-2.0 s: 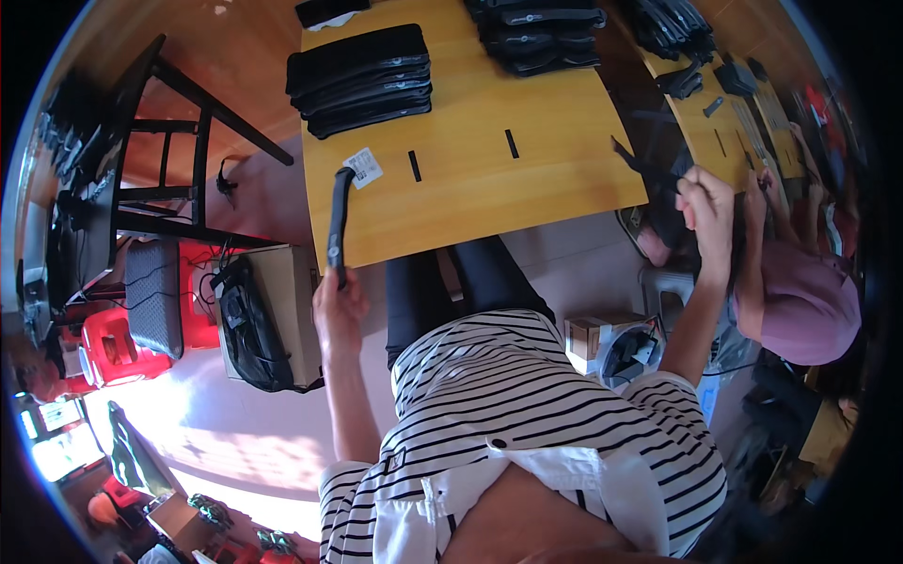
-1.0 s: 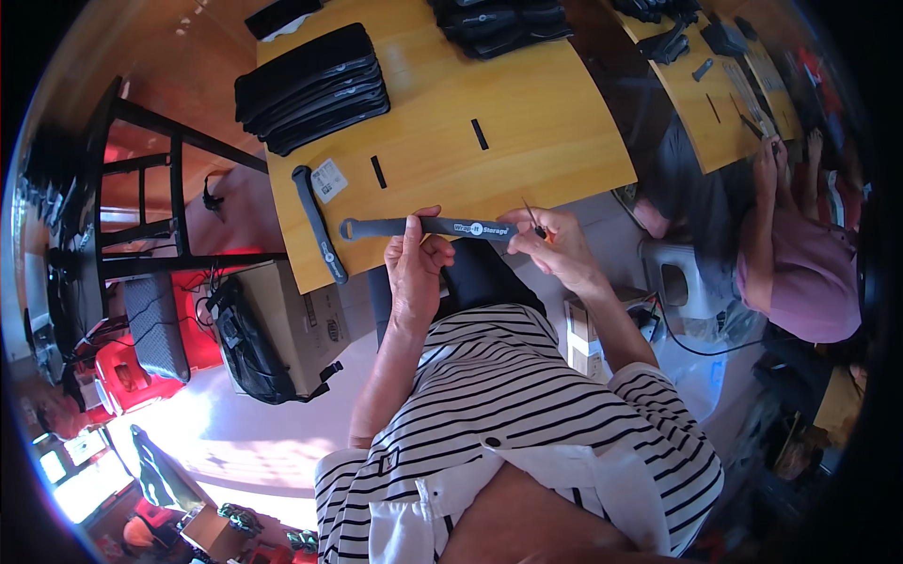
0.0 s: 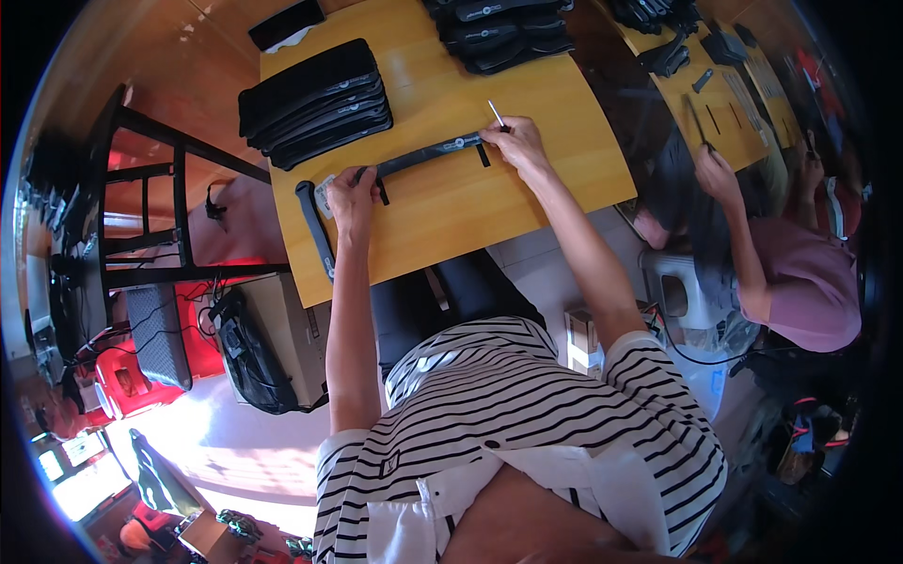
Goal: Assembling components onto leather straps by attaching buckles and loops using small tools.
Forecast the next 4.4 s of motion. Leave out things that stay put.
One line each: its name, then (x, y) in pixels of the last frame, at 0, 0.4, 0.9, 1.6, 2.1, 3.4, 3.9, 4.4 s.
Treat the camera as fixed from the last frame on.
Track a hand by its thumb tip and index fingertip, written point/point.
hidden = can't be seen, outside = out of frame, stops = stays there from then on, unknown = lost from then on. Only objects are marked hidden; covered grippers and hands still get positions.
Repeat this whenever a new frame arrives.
small orange-handled screwdriver: (502, 125) (497, 125) (500, 126) (495, 127) (496, 127) (532, 164) stops
left hand: (372, 168)/(374, 171) (369, 169)/(365, 174) (370, 168)/(363, 172) (371, 168)/(361, 169) (365, 171)/(351, 164) unknown
right hand: (480, 133)/(488, 139) (476, 135)/(484, 138) (477, 135)/(485, 138) (477, 135)/(485, 137) (478, 136)/(487, 136) (521, 166)/(526, 167) stops

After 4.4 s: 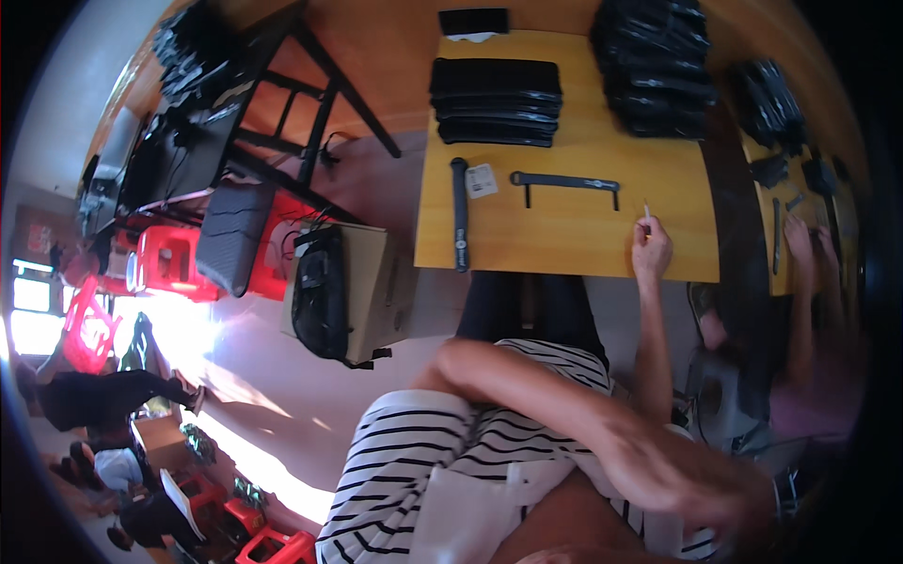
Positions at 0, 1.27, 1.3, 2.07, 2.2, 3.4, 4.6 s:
bundle of dark gray straps: (460, 213) (499, 228) (498, 228) (485, 237) (482, 237) (453, 244) (449, 248)
small orange-handled screwdriver: (648, 226) (572, 278) (573, 277) (561, 289) (560, 289) (560, 287) (557, 279)
left hand: (725, 520)/(741, 526) (529, 254)/(535, 249) (529, 256)/(536, 252) (520, 255)/(528, 248) (520, 256)/(527, 247) (530, 265)/(525, 247) (530, 261)/(525, 246)
right hand: (642, 225)/(644, 225) (547, 275)/(550, 270) (551, 274)/(551, 271) (566, 301)/(550, 265) (564, 301)/(549, 265) (562, 305)/(556, 256) (553, 289)/(553, 254)

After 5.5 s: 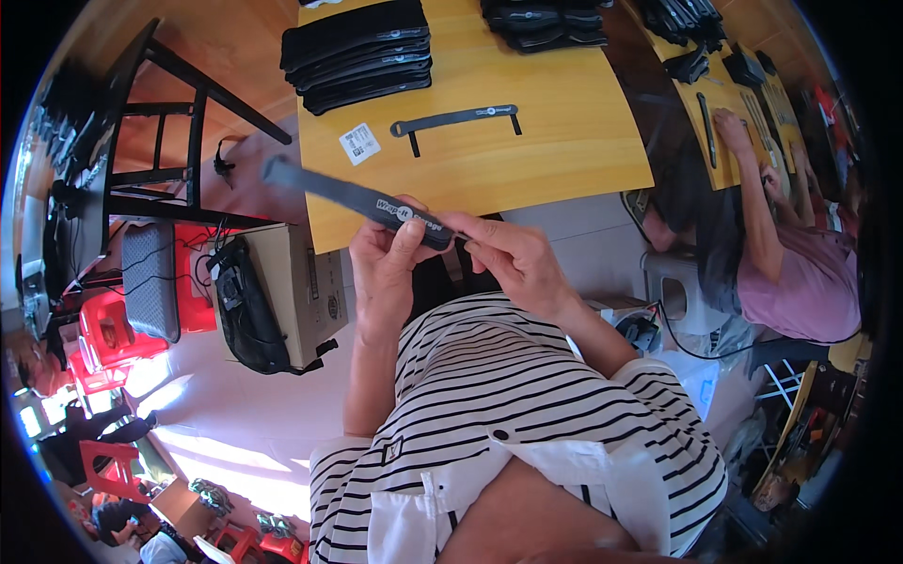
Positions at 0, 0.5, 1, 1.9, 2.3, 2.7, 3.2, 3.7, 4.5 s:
bundle of dark gray straps: (364, 202) (378, 222) (361, 243) (361, 243) (345, 248) (342, 251) (369, 239) (377, 228) (406, 244)
small orange-handled screwdriver: (467, 238) (442, 263) (421, 279) (420, 274) (417, 275) (406, 272) (408, 266) (452, 262) hidden
left hand: (413, 219)/(416, 206) (388, 244)/(413, 243) (396, 278)/(405, 292) (393, 275)/(404, 302) (382, 272)/(396, 306) (379, 277)/(393, 305) (368, 257)/(401, 272) (403, 270)/(422, 276) (404, 289)/(423, 304)
right hand: (476, 242)/(453, 208) (460, 271)/(416, 258) (425, 285)/(391, 266) (432, 279)/(393, 260) (420, 283)/(385, 260) (417, 279)/(384, 259) (417, 272)/(389, 252) (419, 276)/(422, 269) (418, 273)/(429, 279)

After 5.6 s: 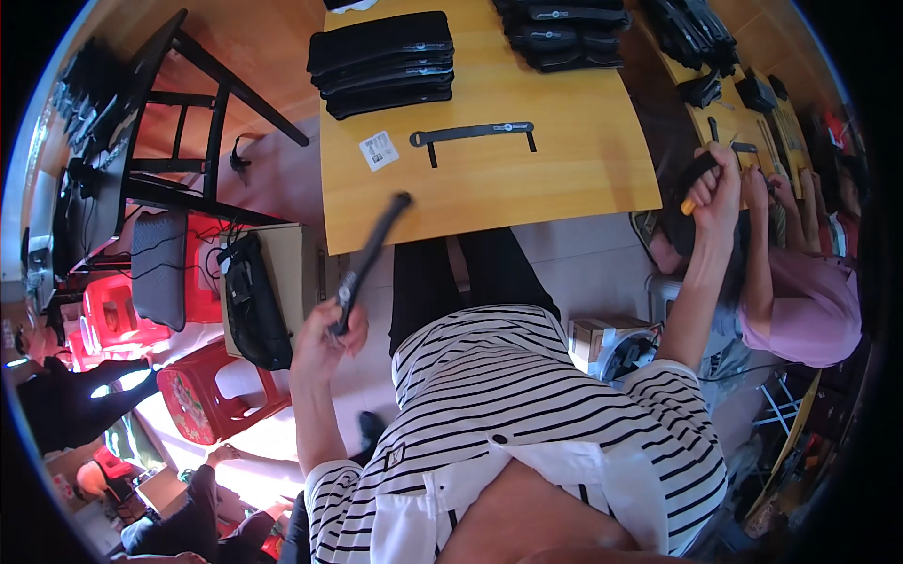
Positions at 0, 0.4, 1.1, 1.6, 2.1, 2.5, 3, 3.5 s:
bundle of dark gray straps: (365, 262) (358, 193) stops
dark gray strap with white logo: (691, 173) (609, 171) (493, 248) (487, 223) (481, 151) (475, 139) stops
small orange-handled screwdriver: (700, 190) (680, 200) (596, 236) (585, 212) (568, 143) (559, 131) stops
left hand: (340, 306)/(355, 327) (374, 233)/(391, 244) (458, 237)/(469, 222) (440, 222)/(444, 214) (416, 154)/(419, 155) (414, 145)/(413, 147) stops
right hand: (721, 144)/(727, 178) (654, 185)/(653, 180) (563, 251)/(557, 236) (554, 223)/(555, 214) (546, 144)/(546, 146) (535, 135)/(538, 137) stops

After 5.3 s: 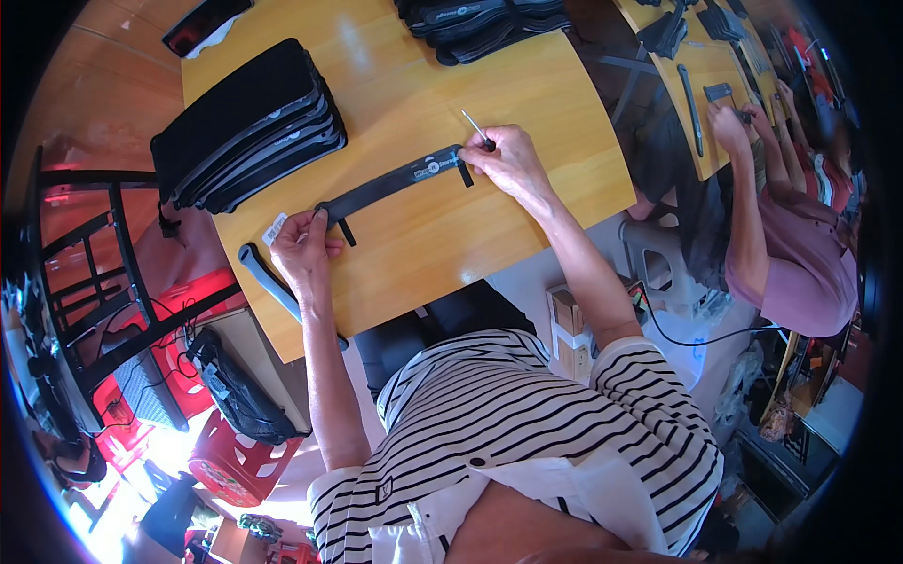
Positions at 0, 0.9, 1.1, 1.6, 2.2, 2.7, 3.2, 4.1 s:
left hand: (321, 212)/(321, 216) (322, 209)/(321, 214) (322, 206)/(322, 211) (324, 206)/(324, 210) (324, 206)/(321, 212) (319, 209)/(312, 211) (394, 220)/(361, 178) (403, 220)/(381, 176)
right hand: (464, 153)/(469, 157) (465, 152)/(471, 156) (464, 150)/(472, 154) (464, 148)/(470, 150) (462, 148)/(468, 150) (464, 144)/(472, 144) (458, 176)/(454, 158) (427, 203)/(420, 171)

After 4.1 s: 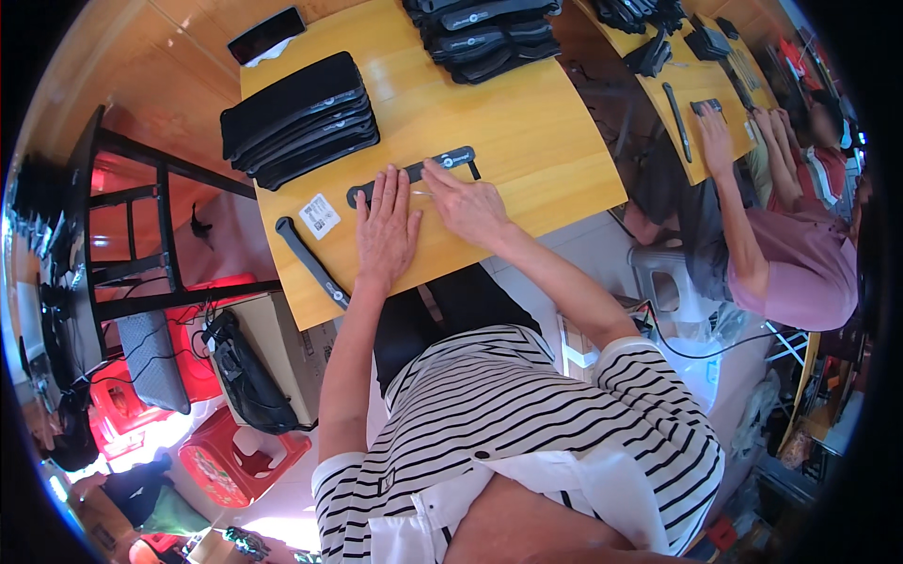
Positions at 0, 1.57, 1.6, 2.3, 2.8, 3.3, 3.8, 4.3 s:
bundle of dark gray straps: (310, 262) (327, 282) (328, 280) (320, 297) (308, 302) (304, 312) (323, 303) (313, 306)
small orange-handled screwdriver: hidden (426, 314) (427, 308) (406, 332) (406, 327) (407, 320) stops
left hand: (417, 214)/(400, 175) (361, 297)/(366, 290) (363, 300)/(368, 290) (342, 311)/(352, 293) (347, 314)/(349, 294) (351, 315)/(347, 297) (346, 310)/(354, 294) (357, 312)/(356, 296)
right hand: (438, 199)/(432, 173) (395, 315)/(390, 297) (398, 314)/(394, 296) (421, 334)/(382, 305) stops

